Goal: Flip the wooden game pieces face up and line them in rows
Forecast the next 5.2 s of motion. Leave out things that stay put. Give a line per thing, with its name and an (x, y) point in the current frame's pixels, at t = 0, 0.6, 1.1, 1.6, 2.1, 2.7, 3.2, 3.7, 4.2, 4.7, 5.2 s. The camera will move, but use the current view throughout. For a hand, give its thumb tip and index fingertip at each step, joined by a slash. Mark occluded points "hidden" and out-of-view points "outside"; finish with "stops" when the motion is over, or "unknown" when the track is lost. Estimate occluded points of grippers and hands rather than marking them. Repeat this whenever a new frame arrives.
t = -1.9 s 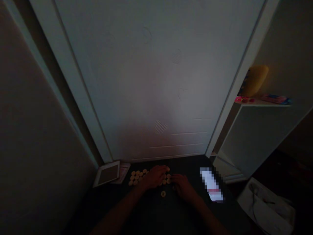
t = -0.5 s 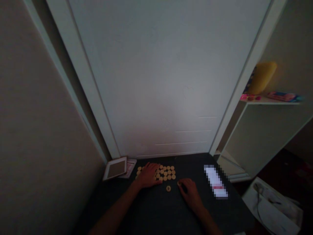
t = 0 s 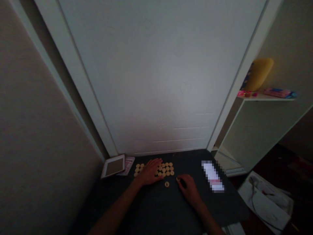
round wooden game piece: (178, 179) (176, 186) (173, 187) (175, 182) (168, 186) stops
round wooden game piece: (167, 184) (164, 193) (161, 187) (165, 178) stops
left hand: (163, 179)/(163, 162) (164, 197)/(168, 194) (161, 192)/(163, 188) (165, 184)/(165, 183) (168, 189)/(170, 185) (169, 190)/(170, 185) (169, 192)/(171, 187) (167, 190)/(170, 185) (168, 192)/(171, 187) (167, 189)/(169, 184) (167, 190)/(170, 184)
right hand: (179, 182)/(177, 178) (178, 189)/(176, 185) (174, 190)/(171, 184) (175, 186)/(173, 183) (170, 188)/(167, 183) (171, 186)/(169, 184) (169, 189)/(170, 187) (169, 188)/(169, 186) (169, 188)/(170, 188) (169, 188)/(168, 184) (169, 188)/(168, 184)

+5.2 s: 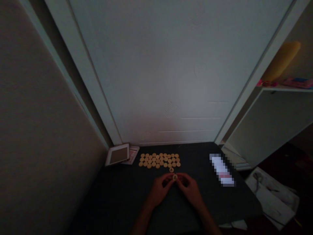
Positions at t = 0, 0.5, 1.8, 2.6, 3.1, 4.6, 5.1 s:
round wooden game piece: (175, 177) (176, 179) (177, 178) (176, 178) (177, 180) (181, 176) (193, 171)
right hand: (176, 180)/(175, 175) (177, 178)/(175, 177) (176, 179)/(176, 177) (178, 180)/(176, 176) (178, 179)/(178, 179) (182, 175)/(181, 174) (193, 170)/(194, 170)

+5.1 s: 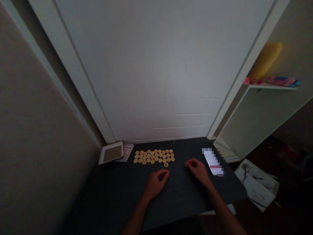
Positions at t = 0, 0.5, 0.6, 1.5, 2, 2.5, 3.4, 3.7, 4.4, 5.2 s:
round wooden game piece: (166, 164) (166, 164) (166, 164) (166, 164) (167, 168) (169, 172) (185, 165) (197, 160) hidden hidden
right hand: (187, 164)/(187, 164) (188, 161)/(187, 163) (189, 162)/(188, 162) (192, 165)/(192, 162) (189, 174)/(187, 172) (174, 173)/(171, 170) (186, 165)/(184, 163) (195, 162)/(196, 158) (192, 163)/(190, 159) (189, 166)/(185, 159)

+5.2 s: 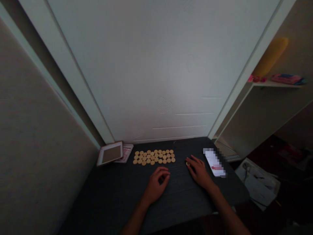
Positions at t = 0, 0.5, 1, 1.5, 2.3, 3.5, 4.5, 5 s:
round wooden game piece: (173, 160) (173, 160) (173, 160) (175, 160) (178, 167) (173, 170) stops
left hand: (169, 176)/(171, 176) (169, 176)/(171, 176) (171, 176)/(173, 175) (176, 168)/(179, 163) (180, 171)/(181, 170) (173, 173)/(175, 170) stops
right hand: (189, 167)/(186, 160) (191, 172)/(189, 165) (193, 171)/(190, 165) (195, 172)/(191, 169) (195, 171)/(191, 169) (177, 177)/(175, 171) stops

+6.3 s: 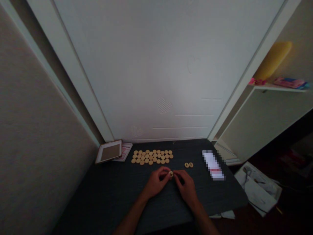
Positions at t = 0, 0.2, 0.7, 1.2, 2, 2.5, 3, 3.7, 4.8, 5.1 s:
left hand: (172, 174)/(172, 173) (171, 174)/(172, 169) (171, 174)/(171, 174) (172, 176)/(172, 173) (172, 176)/(173, 174) (172, 174)/(173, 172) (173, 180)/(174, 175) stops

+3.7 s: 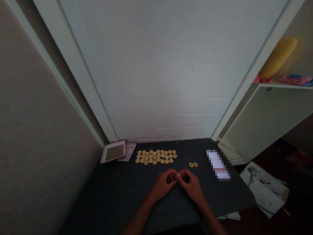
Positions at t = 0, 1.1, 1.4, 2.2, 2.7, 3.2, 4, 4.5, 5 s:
right hand: (177, 177)/(178, 176) (179, 176)/(180, 175) (179, 176)/(181, 177) (179, 175)/(180, 174) (178, 176)/(180, 173) (178, 177)/(179, 172) (178, 177)/(179, 172) (179, 176)/(178, 172) (181, 174)/(180, 170)

